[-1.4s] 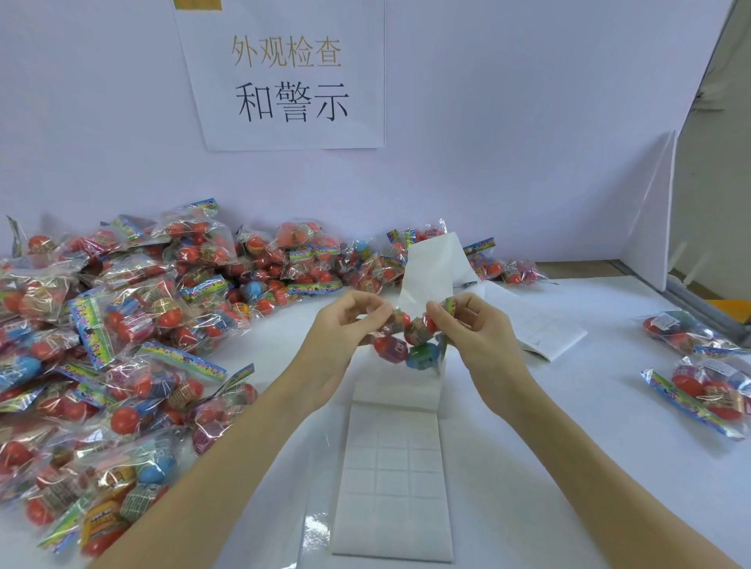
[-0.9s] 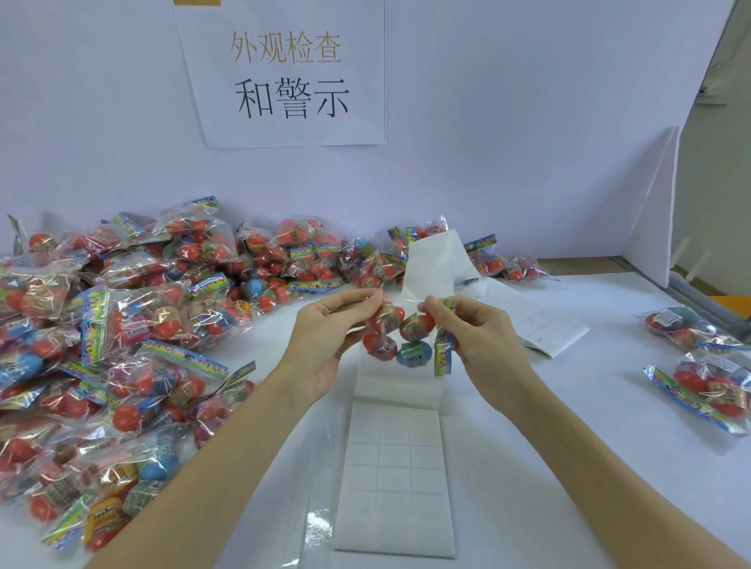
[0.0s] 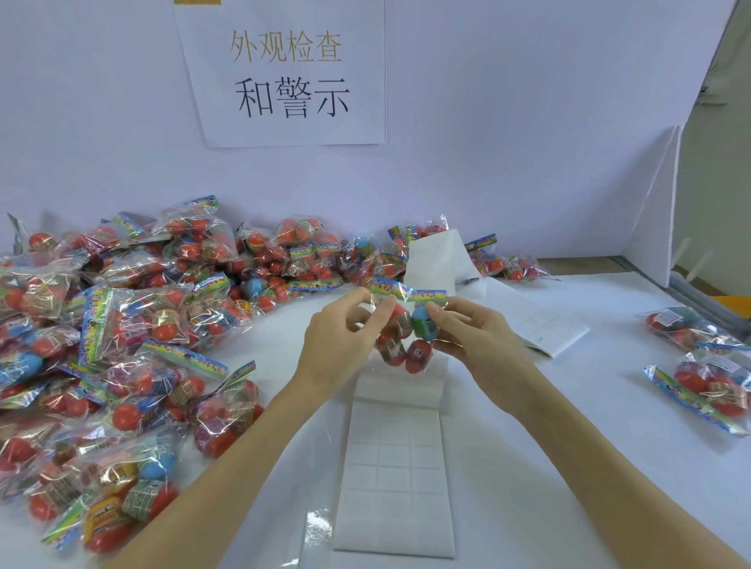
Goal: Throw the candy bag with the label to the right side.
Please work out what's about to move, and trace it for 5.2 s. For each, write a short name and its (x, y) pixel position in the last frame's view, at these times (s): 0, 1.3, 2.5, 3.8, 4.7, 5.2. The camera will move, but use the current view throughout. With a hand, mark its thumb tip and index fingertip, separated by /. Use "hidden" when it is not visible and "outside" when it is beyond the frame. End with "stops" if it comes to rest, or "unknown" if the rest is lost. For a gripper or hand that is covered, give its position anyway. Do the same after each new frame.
clear candy bag with red and blue eggs: (405, 326) (395, 328) (398, 343) (388, 307) (419, 308) (398, 307)
left hand: (390, 299)/(386, 313) (370, 295)/(367, 311) (378, 305)/(384, 313) (379, 286)/(386, 276) (377, 311)/(383, 312) (371, 292)/(379, 299)
right hand: (430, 307)/(417, 307) (430, 303)/(415, 313) (430, 303)/(408, 320) (431, 299)/(424, 320) (427, 307)/(422, 306) (425, 299)/(409, 325)

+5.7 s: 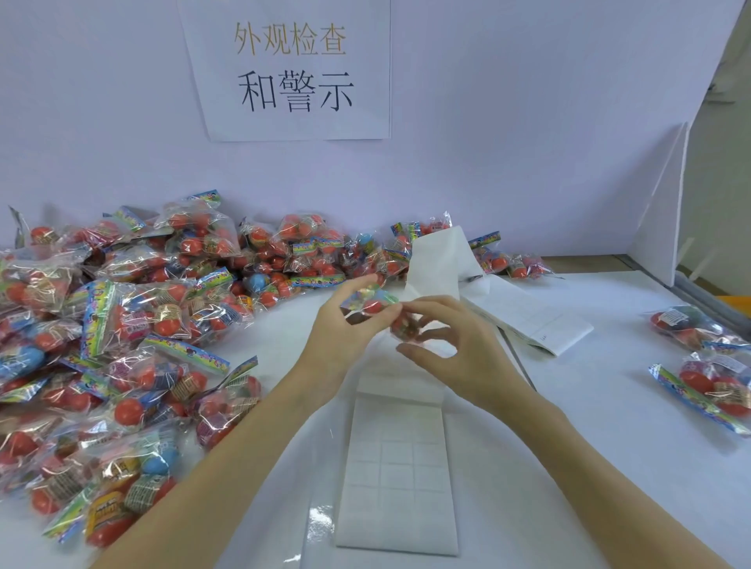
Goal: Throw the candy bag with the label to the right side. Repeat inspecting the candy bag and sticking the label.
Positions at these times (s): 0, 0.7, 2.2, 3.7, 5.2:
clear candy bag with red and blue eggs: (387, 312) (379, 297) (375, 289) (379, 299) (350, 285)
left hand: (394, 304)/(383, 279) (375, 298)/(346, 250) (398, 339)/(392, 320) (393, 325)/(396, 326) (351, 322)/(372, 311)
right hand: (403, 346)/(400, 311) (420, 322)/(409, 322) (417, 338)/(415, 320) (406, 328)/(391, 315) (438, 301)/(439, 296)

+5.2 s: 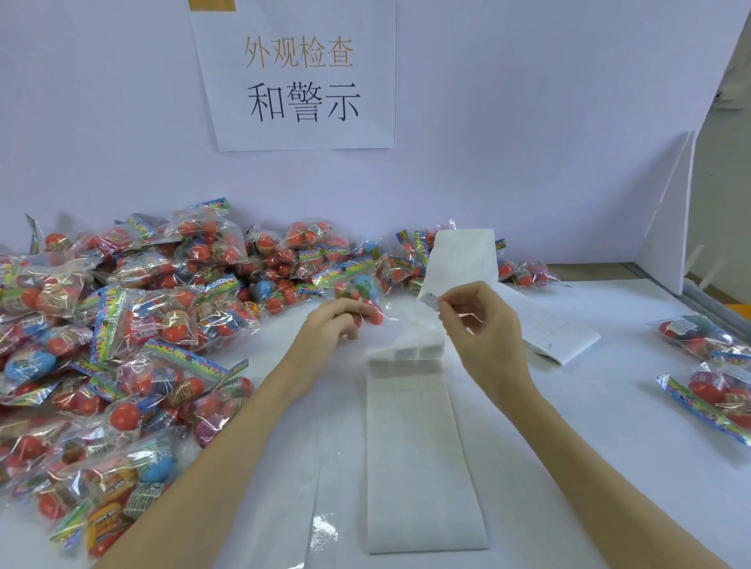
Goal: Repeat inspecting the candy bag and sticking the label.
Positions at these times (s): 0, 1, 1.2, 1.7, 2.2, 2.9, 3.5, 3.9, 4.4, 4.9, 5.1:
clear candy bag with red and blue eggs: (356, 292) (390, 281) (395, 283) (393, 286) (393, 295) (399, 303) (402, 305) (399, 303) (393, 295) stops
small white printed sticker: (429, 300) (460, 282) (456, 282) (444, 292) (429, 304) (421, 309) (427, 304) (415, 317) (417, 318) (415, 322) (414, 323)
left hand: (356, 330)/(377, 319) (393, 305)/(395, 277) (400, 309)/(401, 282) (401, 308)/(401, 284) (401, 309)/(402, 289) (402, 316)/(406, 297) (412, 317)/(410, 296) (408, 321)/(407, 293) (412, 327)/(408, 286) (408, 330)/(411, 291) (414, 317)/(410, 295)
right hand: (443, 309)/(444, 304) (472, 284)/(488, 256) (469, 284)/(486, 254) (457, 293)/(475, 263) (443, 306)/(461, 262) (436, 312)/(455, 261) (442, 307)/(463, 260) (429, 316)/(447, 265) (428, 318)/(446, 270) (426, 322)/(441, 271) (419, 323)/(439, 273)

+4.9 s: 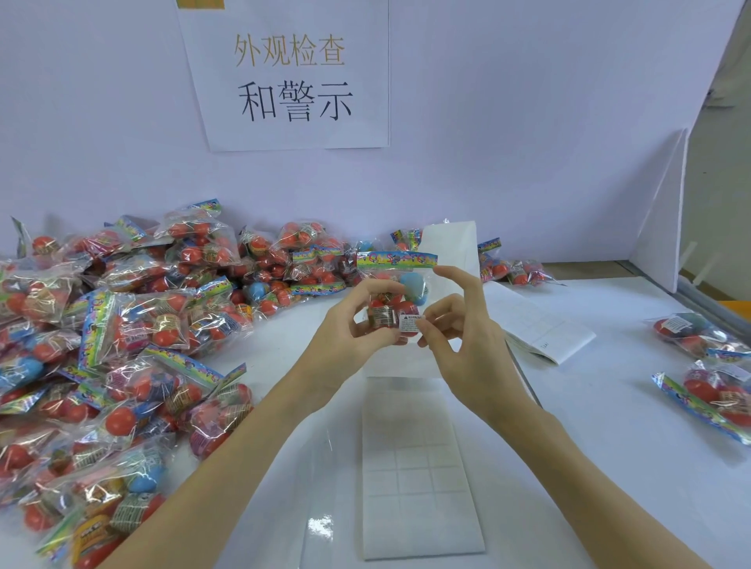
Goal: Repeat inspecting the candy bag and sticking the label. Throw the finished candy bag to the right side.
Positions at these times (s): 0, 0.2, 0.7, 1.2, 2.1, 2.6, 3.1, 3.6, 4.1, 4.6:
clear candy bag with red and blue eggs: (395, 297) (392, 295) (390, 286) (399, 283) (633, 202) hidden hidden hidden hidden hidden
clear candy bag with red, orange and purple eggs: (219, 323) (219, 323) (219, 323) (219, 323) (219, 323) (217, 319) (374, 298) (412, 337) (416, 340) (406, 304)
left hand: (403, 331)/(406, 292) (408, 318)/(404, 296) (402, 312)/(394, 289) (403, 309)/(397, 268) (313, 326)/(289, 292) (244, 328)/(237, 302) (356, 281)/(365, 276) (389, 300)/(394, 311) (384, 297)/(395, 300) (371, 278)/(386, 291)
right hand: (421, 323)/(435, 271) (414, 324)/(433, 273) (429, 300)/(417, 308) (426, 308)/(416, 318) (531, 265)/(516, 237) (484, 286)/(462, 278) (444, 301)/(426, 293) (432, 302)/(428, 314) (433, 299)/(435, 321) (428, 311)/(419, 311)

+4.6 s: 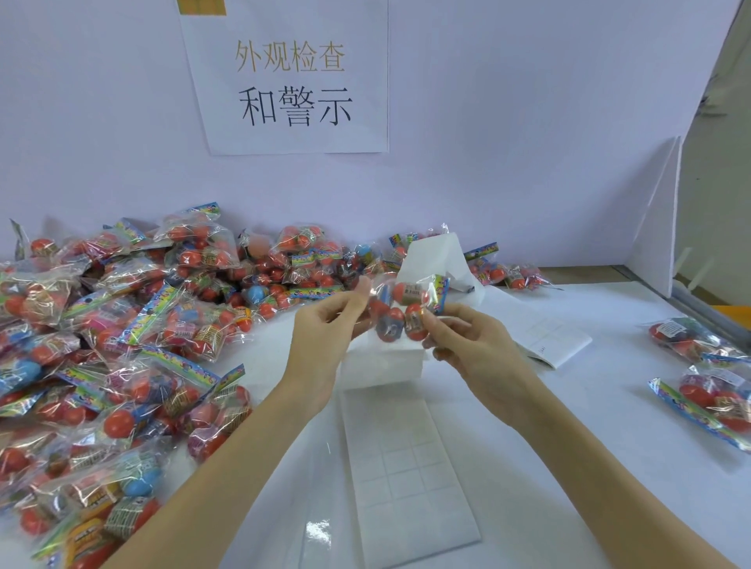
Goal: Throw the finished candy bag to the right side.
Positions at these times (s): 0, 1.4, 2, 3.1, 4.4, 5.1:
clear candy bag with red, orange and purple eggs: (405, 309) (404, 344) (393, 343) (401, 316) (397, 325) (400, 302)
left hand: (370, 282)/(385, 295) (384, 307)/(388, 302) (386, 299)/(393, 312) (394, 300)/(396, 300) (372, 292)/(363, 309) (378, 289)/(381, 293)
right hand: (426, 315)/(418, 315) (428, 314)/(412, 324) (415, 321)/(403, 331) (418, 323)/(428, 300) (435, 305)/(423, 298) (435, 314)/(418, 316)

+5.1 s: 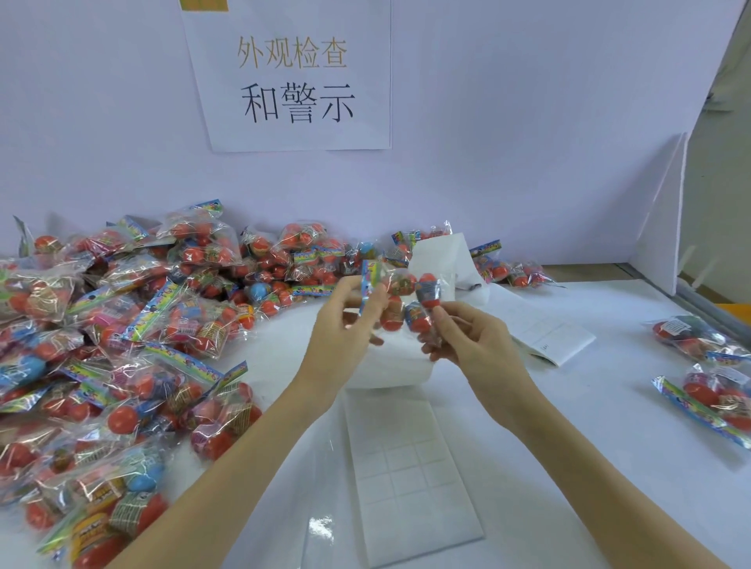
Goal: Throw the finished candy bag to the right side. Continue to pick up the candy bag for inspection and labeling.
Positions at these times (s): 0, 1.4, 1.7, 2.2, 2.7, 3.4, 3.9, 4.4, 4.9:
clear candy bag with red, orange and purple eggs: (402, 299) (399, 294) (399, 298) (345, 278) (374, 316) (367, 300) (373, 308) (370, 307) (365, 298)
long white label backing strip: (393, 420) (393, 420) (393, 420) (394, 418) (410, 408) (408, 409) stops
small white printed sticker: hidden hidden hidden hidden hidden hidden hidden (393, 340) (425, 313)
left hand: (380, 286)/(383, 290) (400, 302)/(386, 259) (393, 291)/(389, 263) (340, 288)/(360, 283) (398, 341)/(396, 314) (391, 335)/(385, 324) (384, 327)/(383, 340) (380, 324)/(380, 344) (366, 324)/(384, 296)
right hand: (437, 311)/(421, 313) (417, 335)/(403, 316) (413, 322)/(397, 329) (411, 360)/(403, 344) (433, 323)/(433, 308) (421, 339)/(415, 338) (416, 342)/(400, 326) (407, 345)/(400, 340) (438, 313)/(422, 299)

